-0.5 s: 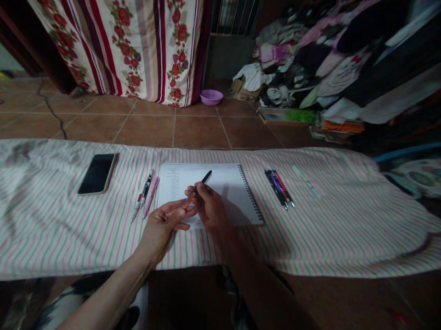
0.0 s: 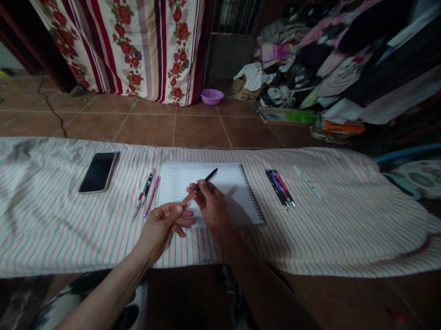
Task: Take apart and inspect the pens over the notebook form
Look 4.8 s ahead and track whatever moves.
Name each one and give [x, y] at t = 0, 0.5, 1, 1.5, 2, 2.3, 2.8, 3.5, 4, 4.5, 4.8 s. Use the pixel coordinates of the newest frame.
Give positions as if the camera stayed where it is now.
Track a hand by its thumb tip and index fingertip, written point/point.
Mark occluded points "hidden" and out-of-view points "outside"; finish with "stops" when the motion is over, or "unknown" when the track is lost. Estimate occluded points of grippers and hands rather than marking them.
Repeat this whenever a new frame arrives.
black and orange pen: [198, 188] [194, 190] [196, 189] [195, 191] [194, 193] [193, 193] [191, 194] [197, 195] [197, 195] [192, 194] [192, 195]
left hand: [187, 206]/[186, 209] [186, 205]/[188, 212] [186, 205]/[188, 212] [183, 207]/[191, 213] [185, 210]/[190, 216] [186, 210]/[190, 215] [186, 212]/[189, 193] [201, 215]/[201, 199] [195, 220]/[199, 201] [195, 223]/[196, 205] [188, 223]/[191, 199]
right hand: [199, 179]/[199, 184] [193, 183]/[193, 185] [194, 183]/[195, 185] [194, 182]/[196, 187] [192, 184]/[195, 190] [192, 184]/[194, 190] [191, 188]/[188, 195] [196, 187]/[193, 193] [195, 188]/[193, 194] [190, 191]/[189, 196] [191, 189]/[188, 194]

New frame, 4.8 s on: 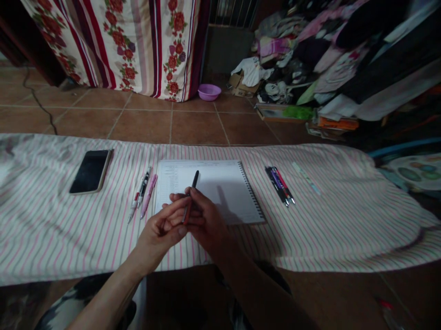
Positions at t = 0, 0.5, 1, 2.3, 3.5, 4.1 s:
black and orange pen: [191, 195] [180, 195] [173, 198] [150, 205] [117, 203] [117, 201]
left hand: [188, 226]/[190, 200] [171, 213]/[175, 198] [169, 214]/[171, 212] [145, 210]/[149, 217] [120, 203]/[118, 201] [134, 204]/[133, 204]
right hand: [190, 189]/[187, 194] [177, 191]/[175, 193] [174, 193]/[168, 196] [144, 208]/[137, 216] [171, 189]/[160, 198] [180, 186]/[168, 196]

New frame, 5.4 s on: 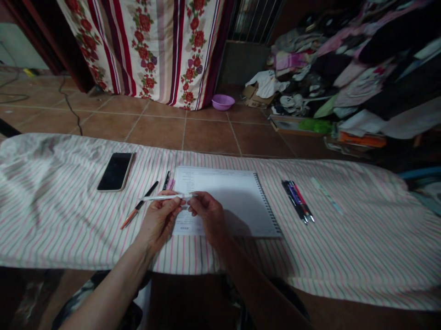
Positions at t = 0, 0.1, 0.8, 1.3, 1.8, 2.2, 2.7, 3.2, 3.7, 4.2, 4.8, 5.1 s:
white pen: [166, 197] [168, 199] [190, 210] [191, 209] [193, 209] stops
left hand: [181, 199]/[175, 195] [185, 201]/[179, 196] [178, 226]/[194, 207] [191, 217]/[194, 207] [193, 214]/[196, 216] [192, 215]/[194, 216] [194, 215]/[196, 221] stops
right hand: [188, 200]/[190, 196] [191, 198]/[192, 196] [207, 199]/[206, 196] [201, 198]/[199, 196] [200, 198]/[198, 197] [202, 196]/[199, 199] [204, 196]/[197, 196] [202, 196]/[202, 200] stops

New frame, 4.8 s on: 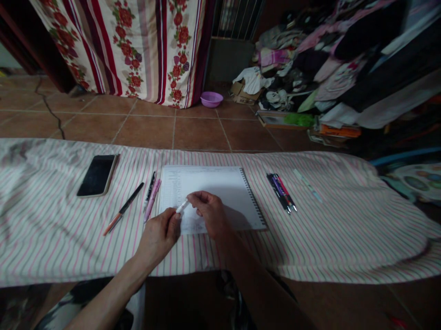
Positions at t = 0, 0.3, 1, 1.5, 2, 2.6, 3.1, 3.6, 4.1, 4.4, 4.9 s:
white pen: [178, 210] [179, 209] [180, 211] [179, 211] [179, 210] [181, 211] [181, 211] [181, 210] [183, 209] [186, 209] [189, 209]
small clear pen tip: hidden hidden hidden hidden [195, 195] [201, 194] [204, 193] hidden hidden hidden hidden
left hand: [179, 215]/[180, 220] [178, 214]/[180, 219] [180, 215]/[180, 222] [179, 216]/[179, 219] [178, 216]/[178, 219] [178, 218]/[175, 217] [179, 218]/[176, 215] [180, 217]/[176, 217] [182, 215]/[179, 213] [184, 215]/[181, 212] [187, 214]/[184, 210]
right hand: [188, 195]/[189, 200] [189, 193]/[188, 197] [192, 193]/[189, 195] [195, 191]/[191, 191] [196, 189]/[193, 190] [201, 190]/[198, 190] [205, 192]/[203, 191] [207, 195]/[205, 196] [222, 191]/[219, 189] [226, 193]/[219, 188] [228, 194]/[220, 188]

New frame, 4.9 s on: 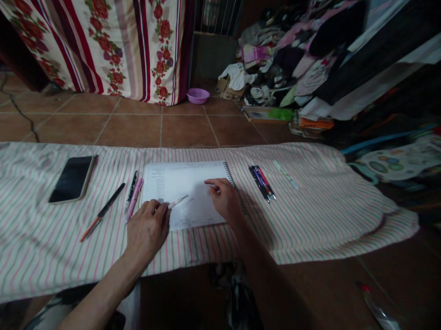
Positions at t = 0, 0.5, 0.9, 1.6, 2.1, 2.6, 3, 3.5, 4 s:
right hand: [211, 187]/[204, 183] [191, 199]/[186, 193] [223, 181]/[215, 176] [189, 201]/[184, 196] [189, 201]/[185, 200] [190, 199]/[186, 199] [193, 196]/[187, 195] [219, 179]/[214, 175] [197, 190]/[193, 185]

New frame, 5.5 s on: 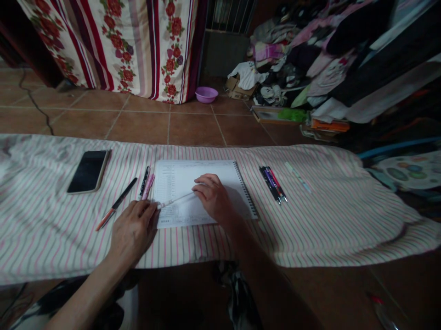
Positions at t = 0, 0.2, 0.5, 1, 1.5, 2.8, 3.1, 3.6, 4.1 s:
white pen: [161, 206] [155, 206] [155, 207] [167, 208] [171, 203] [163, 195] [165, 200] [163, 198] [171, 200]
thin pen refill: [183, 197] [182, 195] [182, 191] [172, 191] hidden hidden hidden hidden hidden
left hand: [159, 213]/[158, 205] [152, 213]/[153, 204] [152, 214]/[152, 205] [165, 215]/[164, 207] [170, 212]/[169, 203] [159, 197]/[159, 190] [170, 200]/[168, 201] [162, 201]/[167, 200] [155, 199]/[158, 200]
right hand: [194, 191]/[191, 192] [197, 188]/[194, 190] [198, 187]/[196, 188] [186, 195]/[187, 193] [179, 203]/[172, 199] [181, 207]/[173, 202] [180, 209]/[173, 206] [180, 207]/[174, 202] [178, 202]/[173, 200]

